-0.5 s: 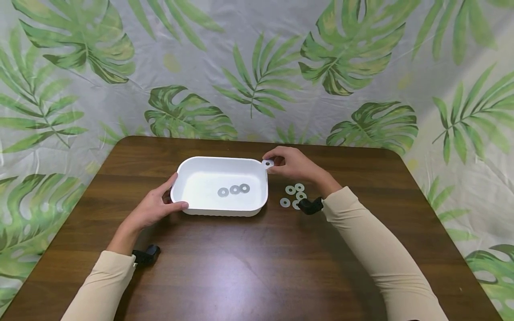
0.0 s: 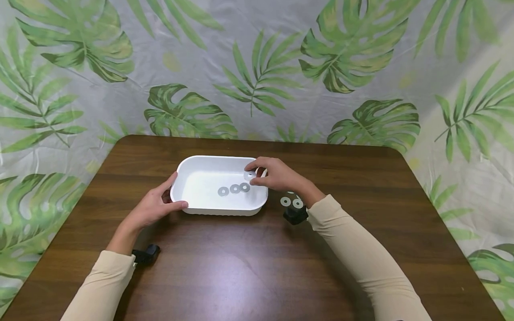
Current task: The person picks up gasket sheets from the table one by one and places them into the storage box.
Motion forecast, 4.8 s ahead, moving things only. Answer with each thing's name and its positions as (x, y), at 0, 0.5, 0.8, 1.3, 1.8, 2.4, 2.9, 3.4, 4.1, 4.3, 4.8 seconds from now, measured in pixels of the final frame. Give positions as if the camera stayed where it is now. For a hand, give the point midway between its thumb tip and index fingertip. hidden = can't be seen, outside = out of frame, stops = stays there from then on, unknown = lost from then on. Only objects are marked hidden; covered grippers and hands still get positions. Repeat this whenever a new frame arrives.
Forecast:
gray metal washer: (250, 176) (249, 183) (248, 183) (247, 199) stops
right hand: (252, 176) (251, 183) (250, 182) (263, 175) (282, 177) (299, 181) (302, 183) (304, 183) stops

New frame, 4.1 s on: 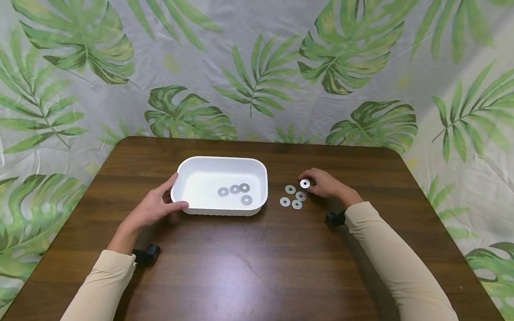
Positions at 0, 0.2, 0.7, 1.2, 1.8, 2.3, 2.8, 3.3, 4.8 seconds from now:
gray metal washer: (305, 184) (305, 183) (305, 183) (304, 176) (288, 164) (263, 159) (241, 161) (217, 173) (210, 192)
right hand: (306, 184) (306, 183) (307, 183) (305, 177) (289, 165) (265, 160) (243, 163) (219, 175) (239, 171)

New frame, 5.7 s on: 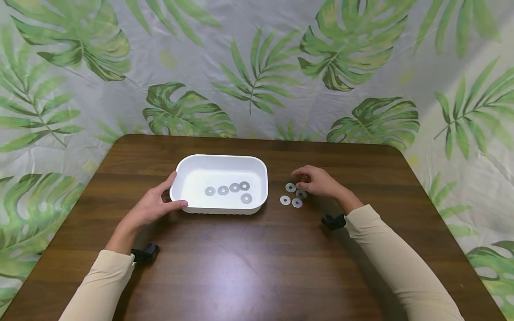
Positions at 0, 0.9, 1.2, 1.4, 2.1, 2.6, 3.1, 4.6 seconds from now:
gray metal washer: (301, 193) (301, 192) (301, 191) (302, 191) (303, 190) (303, 191) (304, 190) (283, 160)
right hand: (297, 180) (302, 190) (304, 191) (304, 191) (305, 192) (304, 192) (305, 191) (284, 160)

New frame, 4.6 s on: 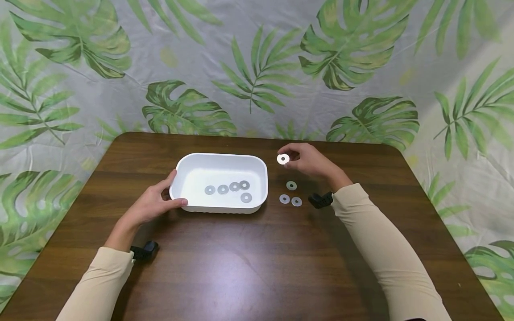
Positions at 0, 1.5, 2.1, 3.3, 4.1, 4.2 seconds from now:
gray metal washer: (283, 159) (221, 163) (223, 163) (227, 177) stops
right hand: (284, 160) (224, 165) (225, 165) (271, 161) (294, 176) (295, 177)

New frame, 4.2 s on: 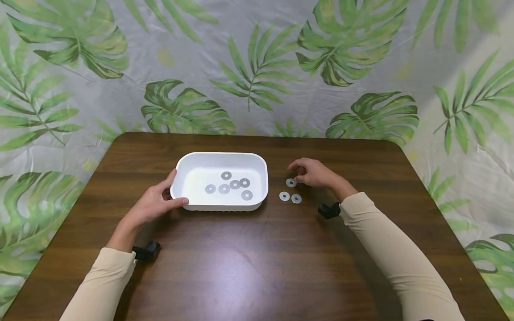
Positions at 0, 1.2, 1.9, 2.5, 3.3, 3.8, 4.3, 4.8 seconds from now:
gray metal washer: (291, 183) (291, 182) (292, 181) (292, 180) (293, 181) (297, 173) (290, 167) (274, 161)
right hand: (294, 174) (294, 181) (294, 181) (295, 181) (295, 181) (299, 175) (292, 169) (276, 163)

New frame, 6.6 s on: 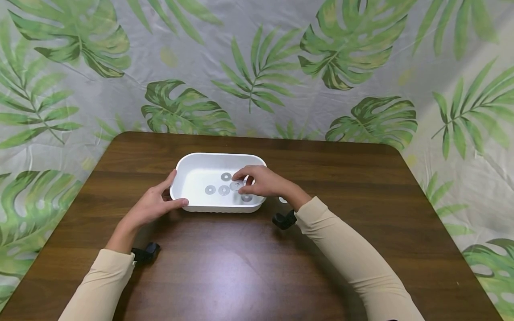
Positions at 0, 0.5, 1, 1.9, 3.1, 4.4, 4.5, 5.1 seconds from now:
gray metal washer: (237, 185) (237, 185) (235, 199) stops
right hand: (240, 186) (239, 186) (239, 181) (295, 192) (298, 199) stops

